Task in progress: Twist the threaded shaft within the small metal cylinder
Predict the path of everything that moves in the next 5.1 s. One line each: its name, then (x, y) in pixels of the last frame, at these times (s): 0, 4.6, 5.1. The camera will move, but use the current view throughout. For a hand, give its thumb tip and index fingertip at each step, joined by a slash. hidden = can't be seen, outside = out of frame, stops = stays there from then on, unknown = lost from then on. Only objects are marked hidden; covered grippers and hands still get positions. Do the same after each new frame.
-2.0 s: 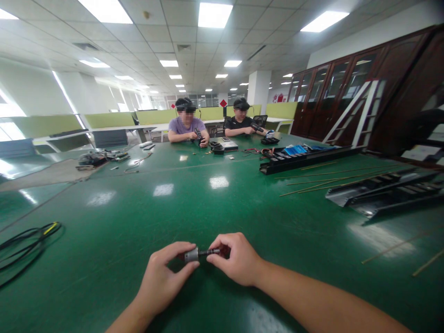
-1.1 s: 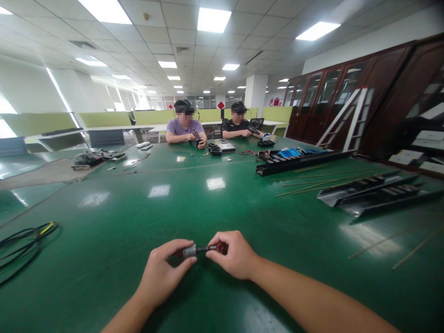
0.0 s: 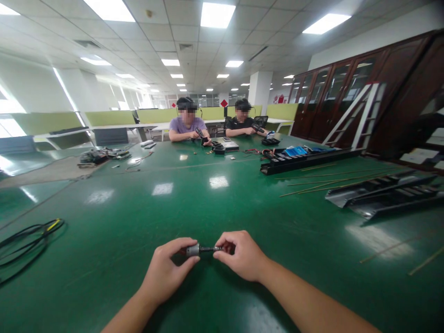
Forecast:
right hand: (216, 255)/(216, 253) (219, 295)/(206, 269) (220, 294)/(206, 269)

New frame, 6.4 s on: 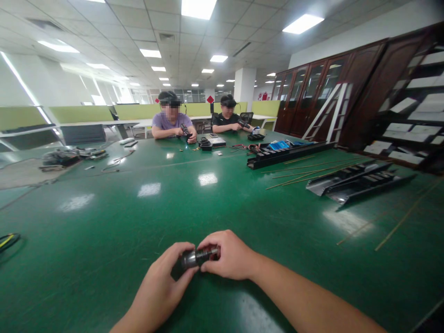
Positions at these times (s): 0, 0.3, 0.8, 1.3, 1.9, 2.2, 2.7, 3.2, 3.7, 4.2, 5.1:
right hand: (202, 272)/(196, 254) (203, 267)/(198, 255) (204, 264)/(200, 258) (204, 262)/(202, 257) (203, 264)/(201, 259) (203, 264)/(201, 259) (203, 264)/(201, 260) (203, 266)/(201, 260) (201, 264)/(201, 259) stops

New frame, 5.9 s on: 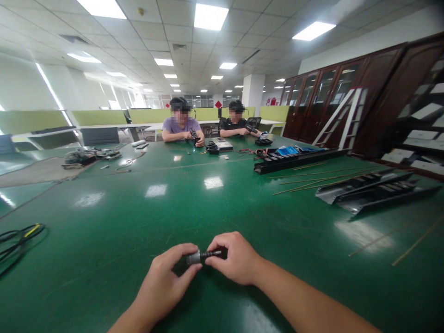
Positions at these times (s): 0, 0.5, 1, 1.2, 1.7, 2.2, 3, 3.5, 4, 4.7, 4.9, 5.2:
left hand: (196, 265)/(198, 252) (196, 264)/(197, 251) (195, 263)/(197, 250) (194, 263)/(196, 251) (194, 263)/(196, 249) (193, 262)/(195, 249) (192, 261)/(194, 249) (191, 261)/(193, 248) stops

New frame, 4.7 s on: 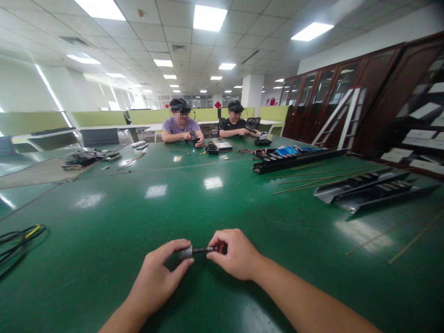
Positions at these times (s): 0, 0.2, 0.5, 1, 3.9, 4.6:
left hand: (189, 259)/(190, 247) (189, 259)/(190, 246) (187, 260)/(189, 246) (188, 258)/(189, 245) (204, 289)/(222, 274) unknown
right hand: (209, 256)/(210, 253) (209, 257)/(210, 254) (209, 257)/(210, 254) (209, 256)/(210, 253) (209, 283)/(207, 278) (209, 290)/(199, 269)

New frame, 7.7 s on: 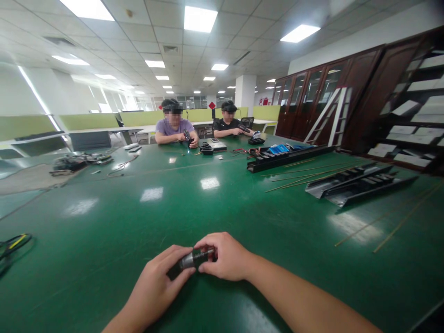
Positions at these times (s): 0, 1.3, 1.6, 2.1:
right hand: (201, 272)/(194, 253) (200, 265)/(196, 261) stops

